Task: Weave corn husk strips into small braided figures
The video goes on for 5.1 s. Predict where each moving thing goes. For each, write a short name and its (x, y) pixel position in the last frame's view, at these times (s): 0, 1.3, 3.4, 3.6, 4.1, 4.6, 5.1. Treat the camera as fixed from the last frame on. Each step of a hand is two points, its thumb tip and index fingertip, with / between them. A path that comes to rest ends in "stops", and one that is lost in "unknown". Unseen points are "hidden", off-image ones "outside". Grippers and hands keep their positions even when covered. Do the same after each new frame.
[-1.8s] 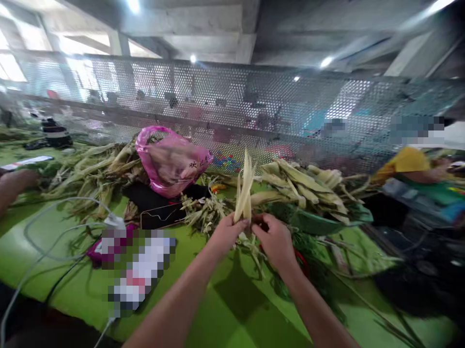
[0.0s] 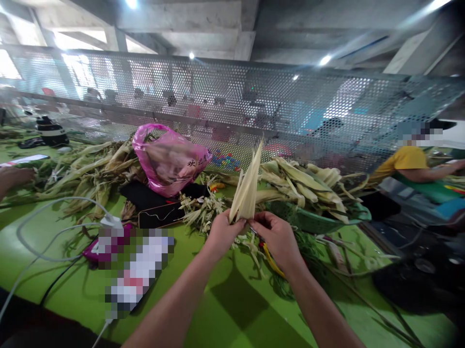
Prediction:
bundle of pale corn husk strips: (246, 193) (252, 192) (228, 196) (226, 188) (239, 198) (224, 197) (230, 197)
left hand: (246, 221)/(246, 219) (246, 219)/(248, 216) (235, 215)/(229, 213) (232, 207)/(233, 206) (253, 218)/(256, 222) (236, 205)/(238, 216) (241, 206)/(242, 221)
right hand: (249, 220)/(250, 221) (249, 217)/(250, 220) (349, 226)/(343, 220) (264, 223)/(261, 218) (245, 229)/(245, 229) (238, 239)/(237, 238) (234, 243)/(240, 240)

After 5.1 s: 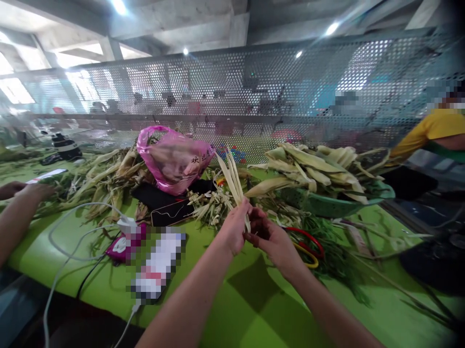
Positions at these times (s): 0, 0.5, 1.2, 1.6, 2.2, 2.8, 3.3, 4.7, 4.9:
bundle of pale corn husk strips: (235, 189) (241, 187) (243, 184) (291, 218) (290, 218) (239, 190) (238, 189) (245, 192) (247, 192)
red and yellow handled scissors: (300, 246) (300, 246) (300, 246) (300, 246) (300, 246) (289, 238) (266, 213) (265, 221) (265, 221)
left hand: (247, 196)/(250, 212) (260, 204)/(267, 217) (250, 198)/(250, 211) (274, 232)/(271, 231) (284, 225)/(279, 237) (242, 198)/(239, 207) (240, 198)/(238, 206) (247, 203)/(245, 211) (248, 203)/(245, 212)
right hand: (244, 233)/(250, 230) (249, 230)/(251, 230) (250, 243)/(252, 246) (280, 218)/(280, 219) (276, 219)/(277, 224) (297, 247)/(292, 236) (278, 220)/(274, 211) (335, 282)/(333, 283) (326, 287)/(329, 295)

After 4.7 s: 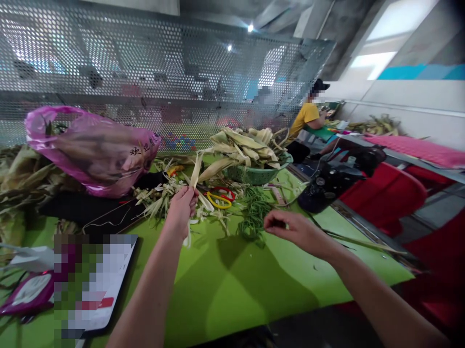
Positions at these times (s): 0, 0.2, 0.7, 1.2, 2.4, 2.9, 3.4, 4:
bundle of pale corn husk strips: (195, 176) (197, 176) (207, 175) (204, 173) (205, 183) (208, 189) (184, 173) (180, 172)
thin green tying string: hidden (260, 236) (236, 196) (206, 189) hidden hidden (171, 192) (203, 189)
left hand: (198, 186)/(197, 195) (199, 186)/(197, 195) (205, 187)/(208, 196) (199, 184)/(202, 194) (203, 195)/(203, 204) (211, 195)/(211, 192) (183, 183)/(188, 191) (180, 178)/(183, 187)
right hand: (267, 230)/(266, 232) (263, 236)/(265, 241) (236, 196)/(238, 196) (213, 192)/(212, 189) (144, 260)/(132, 267) (127, 286)/(115, 296) (172, 195)/(172, 188) (204, 187)/(206, 190)

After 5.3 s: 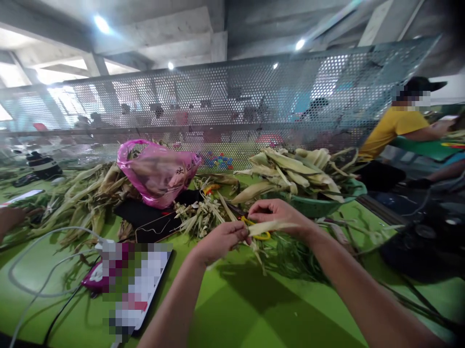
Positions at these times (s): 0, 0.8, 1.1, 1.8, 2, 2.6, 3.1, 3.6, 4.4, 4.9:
bundle of pale corn husk strips: (262, 228) (238, 225) (238, 200) (239, 230) (236, 200) (235, 234) (231, 197) (226, 195) (233, 201) (235, 202)
thin green tying string: (246, 219) (238, 218) (236, 214) (240, 219) (235, 215) (234, 223) (228, 212) (229, 215) (232, 215) (235, 215)
left hand: (248, 230)/(247, 241) (237, 226)/(240, 231) (235, 213)/(236, 219) (241, 231)/(243, 236) (233, 215)/(235, 220) (232, 228)/(235, 234) (227, 210)/(230, 214) (227, 209)/(228, 214) (232, 218)/(233, 217) (239, 217)/(240, 218)
right hand: (250, 216)/(250, 220) (244, 219)/(241, 223) (242, 217)/(239, 220) (244, 218)/(243, 221) (240, 216)/(240, 220) (240, 223)/(236, 229) (234, 220)/(230, 223) (237, 219)/(233, 221) (242, 215)/(231, 210) (242, 215)/(233, 210)

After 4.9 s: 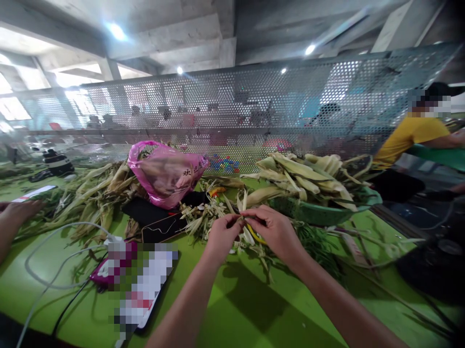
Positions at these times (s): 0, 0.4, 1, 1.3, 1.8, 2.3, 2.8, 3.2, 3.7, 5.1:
bundle of pale corn husk strips: (242, 206) (240, 206) (229, 256) (226, 258) (237, 277) (234, 270) (256, 258) (256, 259) (244, 258) (237, 245)
left hand: (246, 221)/(246, 222) (239, 218)/(240, 220) (242, 218)/(240, 218) (242, 222)/(234, 217) (253, 237)/(248, 235) (246, 223)/(239, 224) (242, 228)/(238, 224) (239, 228)/(241, 223) (237, 224)/(242, 222) (236, 215)/(231, 218)
right hand: (248, 219)/(240, 214) (247, 219)/(239, 214) (246, 220)/(240, 214) (255, 216)/(249, 210) (248, 222)/(239, 217) (250, 224)/(247, 225) (247, 223)/(245, 222) (246, 228)/(246, 227) (246, 226)/(241, 220) (253, 221)/(254, 221)

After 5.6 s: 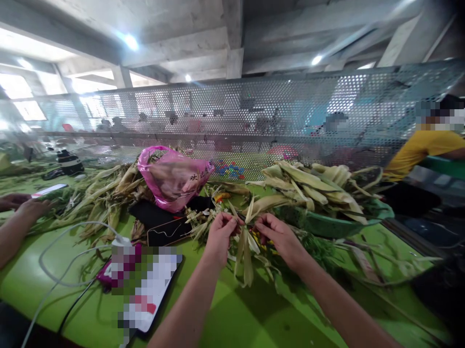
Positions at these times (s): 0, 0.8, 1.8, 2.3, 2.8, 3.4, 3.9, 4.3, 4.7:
bundle of pale corn husk strips: (244, 249) (251, 269) stops
thin green tying string: (246, 224) (252, 232) stops
left hand: (238, 218)/(233, 222) (251, 231)/(244, 229) (253, 235)/(251, 233) (254, 236)/(252, 234) (253, 229)/(247, 229) (254, 231)/(248, 230) (254, 231)/(248, 230) stops
right hand: (255, 223)/(259, 229) (255, 230)/(260, 239) (254, 230)/(258, 238) (262, 224)/(259, 221) (263, 229)/(259, 226) (257, 229)/(256, 231) (261, 232)/(252, 229) (259, 232)/(250, 229) (256, 231)/(254, 233)

